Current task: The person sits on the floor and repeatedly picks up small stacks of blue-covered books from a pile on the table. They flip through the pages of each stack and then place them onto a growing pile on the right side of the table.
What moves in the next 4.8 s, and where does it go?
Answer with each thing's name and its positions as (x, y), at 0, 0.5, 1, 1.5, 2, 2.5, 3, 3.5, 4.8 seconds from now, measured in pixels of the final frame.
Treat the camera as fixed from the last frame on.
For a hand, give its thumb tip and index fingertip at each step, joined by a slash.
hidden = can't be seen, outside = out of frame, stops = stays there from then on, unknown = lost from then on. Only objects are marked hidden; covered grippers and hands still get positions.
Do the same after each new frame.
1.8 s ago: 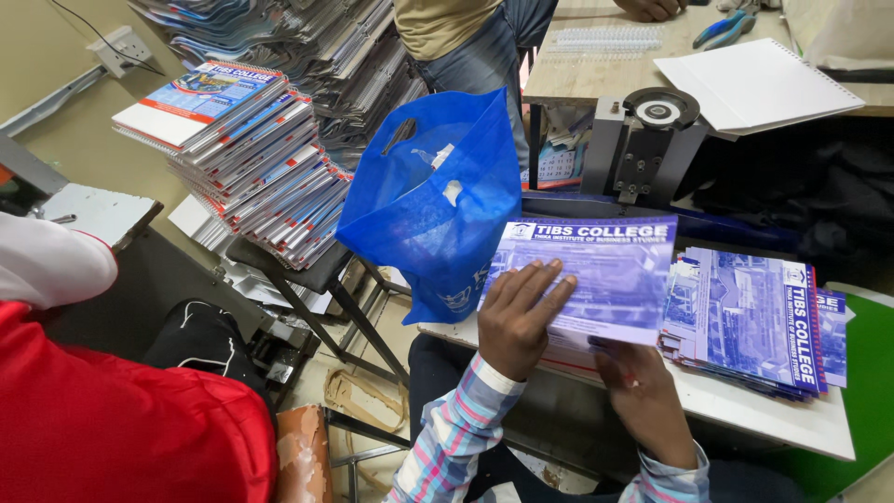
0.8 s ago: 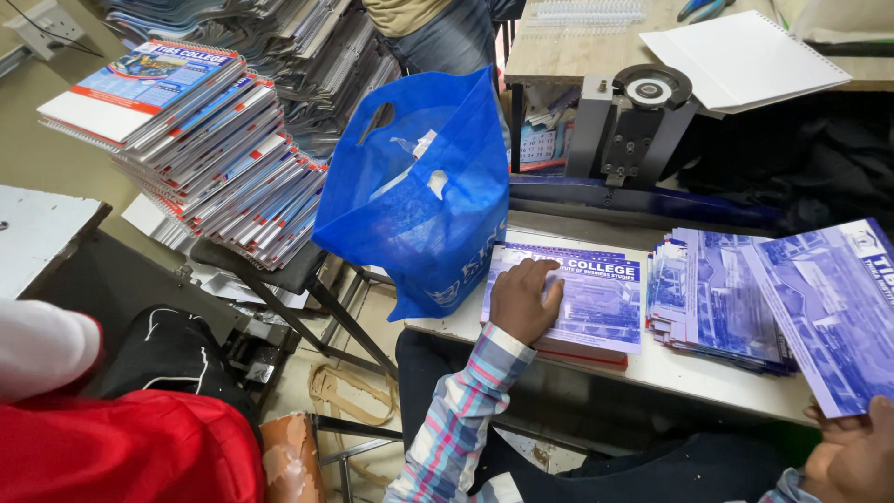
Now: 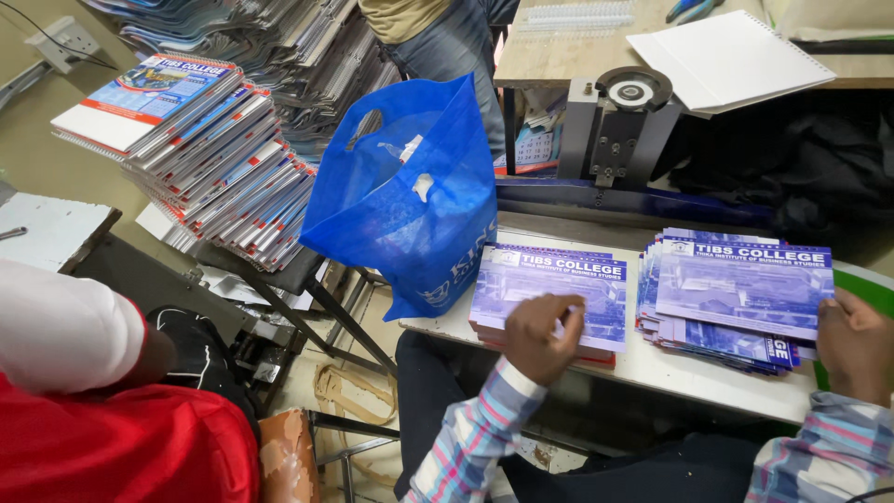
left hand: (581, 309)/(587, 306) (710, 343)/(667, 296) (705, 308)/(647, 282) (707, 313)/(648, 281) (703, 319)/(647, 280) (721, 467)/(739, 461) (659, 429)/(673, 431) (645, 412)/(659, 412) (571, 269)/(571, 263)
right hand: (828, 304)/(818, 289) (816, 320)/(841, 314) (797, 324)/(798, 310) (794, 324)/(806, 311) (800, 327)/(826, 321) (853, 358)/(862, 345) (698, 356)/(694, 340) (679, 353)/(676, 335) (631, 334)/(659, 307)

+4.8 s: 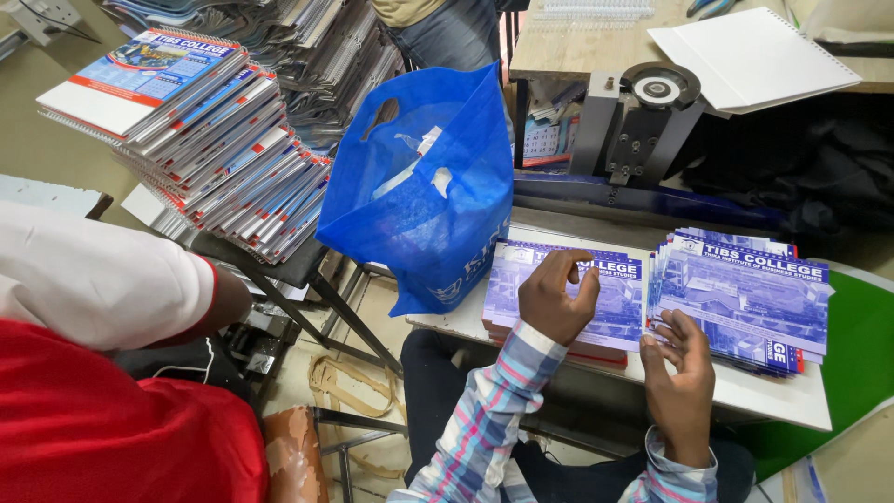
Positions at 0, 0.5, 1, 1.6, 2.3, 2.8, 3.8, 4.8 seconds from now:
purple-blue TIBS College calendar booklet: (566, 295) (566, 295) (557, 291) (563, 291) (566, 290) (566, 291) (706, 301) (740, 302)
left hand: (587, 272)/(588, 266) (596, 282)/(591, 273) (605, 281)/(585, 256) (588, 268)/(593, 271) (599, 324)/(591, 298) (569, 333)/(582, 298) (609, 309)/(623, 279) (604, 308)/(586, 273)
right hand: (647, 337)/(673, 310) (621, 337)/(647, 315) (593, 346)/(602, 311) (568, 348)/(584, 325) (589, 356)/(584, 360) (590, 357)/(573, 333) (741, 360)/(730, 353) (730, 348)/(694, 360)

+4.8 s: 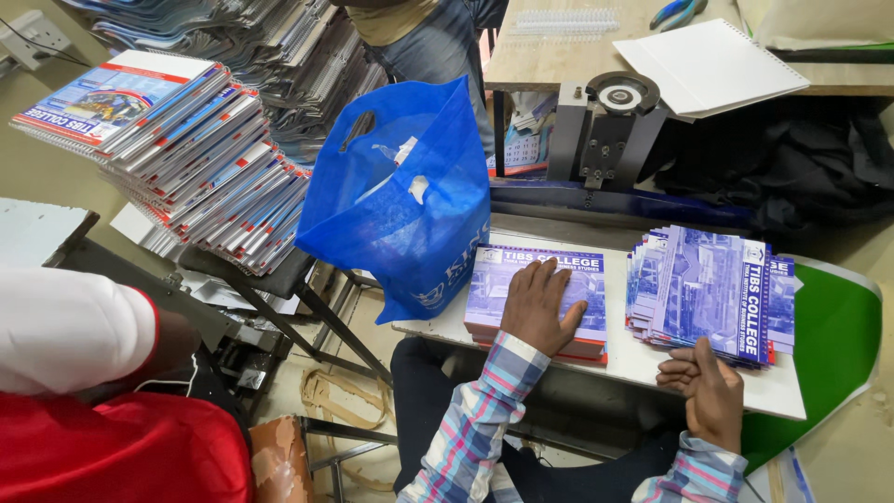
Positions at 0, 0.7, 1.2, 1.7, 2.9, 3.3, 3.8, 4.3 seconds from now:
left hand: (582, 303)/(564, 271) (535, 277)/(535, 258) (516, 273)/(517, 255) (495, 270)/(495, 254) stops
right hand: (705, 338)/(674, 353) (637, 333)/(620, 322) (648, 336)/(633, 326) (646, 332)/(634, 326) stops

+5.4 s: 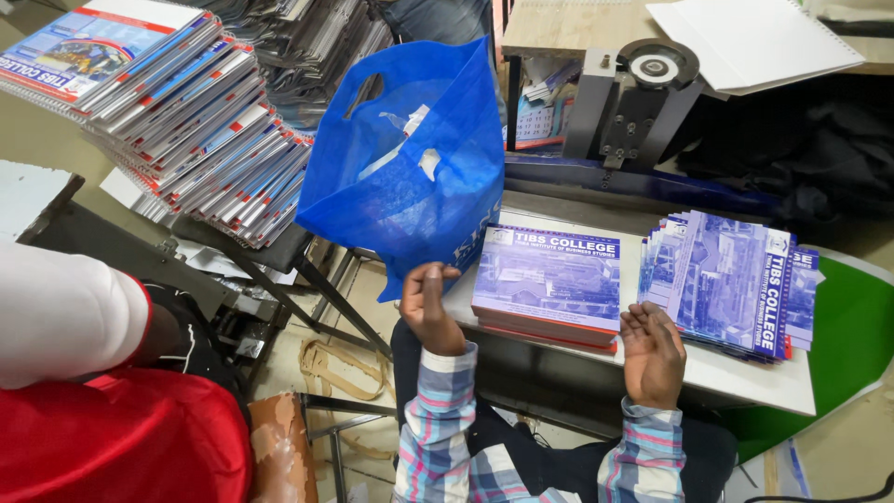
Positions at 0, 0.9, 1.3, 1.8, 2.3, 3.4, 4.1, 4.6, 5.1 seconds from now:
left hand: (434, 270)/(439, 264) (479, 273)/(487, 250) (491, 275)/(490, 252) (492, 278)/(494, 257) (501, 287)/(496, 261) (579, 255)/(575, 243) (591, 250)/(570, 234) (581, 246)/(568, 244) (578, 251)/(572, 241)
right hand: (656, 316)/(647, 303) (639, 312)/(636, 286) (649, 311)/(639, 286) (638, 306)/(629, 286) (627, 306)/(627, 288) (602, 312)/(628, 286) (578, 328)/(577, 287) (593, 314)/(625, 284) (605, 312)/(633, 289)

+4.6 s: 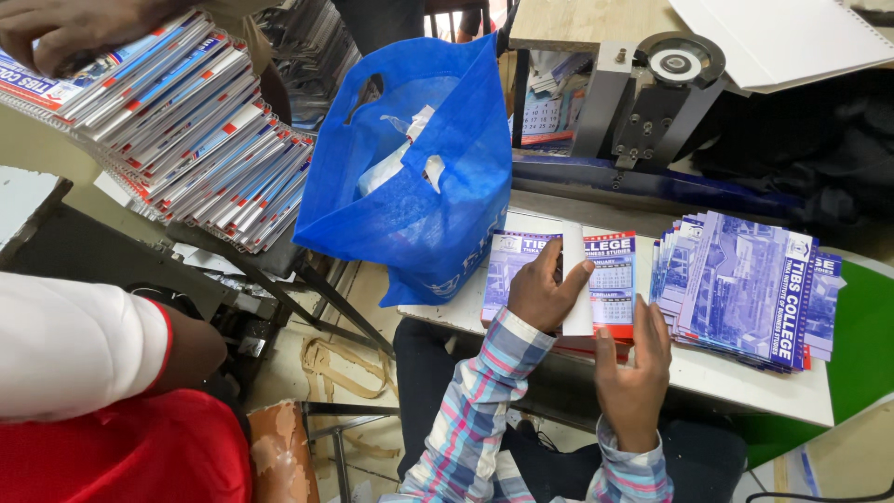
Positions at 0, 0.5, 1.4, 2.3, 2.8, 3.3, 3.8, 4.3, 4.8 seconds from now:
purple-blue TIBS College calendar booklet: (549, 282) (549, 283) (552, 284) (560, 251) (615, 315) (773, 303) (761, 278) (761, 288) (760, 291)
left hand: (590, 262)/(576, 258) (587, 268)/(579, 255) (591, 272)/(578, 253) (512, 299)/(539, 259) (594, 329)/(605, 312) (629, 328)/(642, 313) (711, 426)/(720, 407) (723, 370)/(658, 309) (731, 374)/(656, 310)
right hand: (602, 333)/(635, 301) (615, 331)/(643, 305) (617, 339)/(625, 315) (595, 353)/(578, 325) (700, 370)/(683, 339) (842, 364)/(858, 348) (844, 326)/(845, 310) (810, 337)/(842, 346) (800, 342)/(825, 343)

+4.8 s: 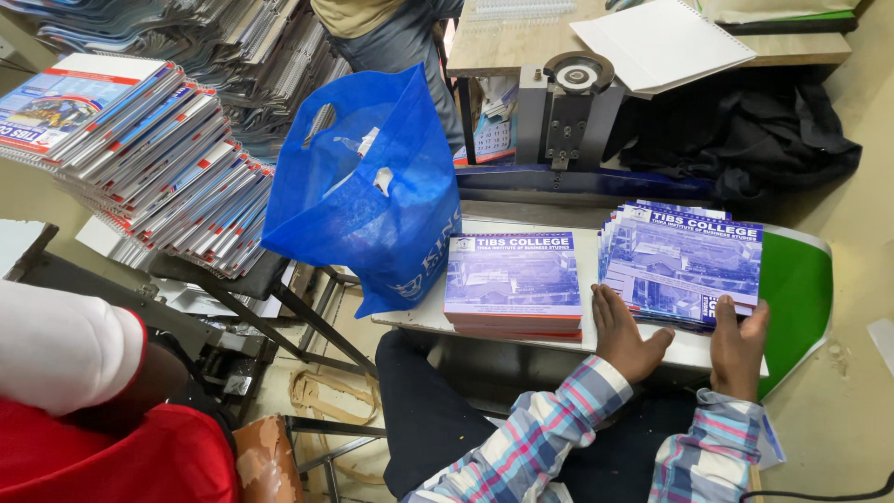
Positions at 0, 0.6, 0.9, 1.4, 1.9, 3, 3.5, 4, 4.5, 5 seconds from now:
left hand: (671, 334)/(605, 289) (521, 250)/(521, 244) (541, 256)/(528, 252) (531, 259)/(524, 248) (536, 259)/(528, 251) (523, 250)/(525, 253) (523, 251)/(524, 251) (524, 250)/(524, 251) (527, 250)/(525, 253) (531, 255)/(526, 251)
right hand: (726, 298)/(749, 298) (571, 300)/(588, 281) (562, 299)/(582, 275) (530, 306)/(535, 284) (566, 303)/(585, 283) (532, 308)/(542, 272) (534, 307)/(557, 270) (537, 310)/(552, 277) (523, 318)/(537, 281) (520, 320)/(535, 283)

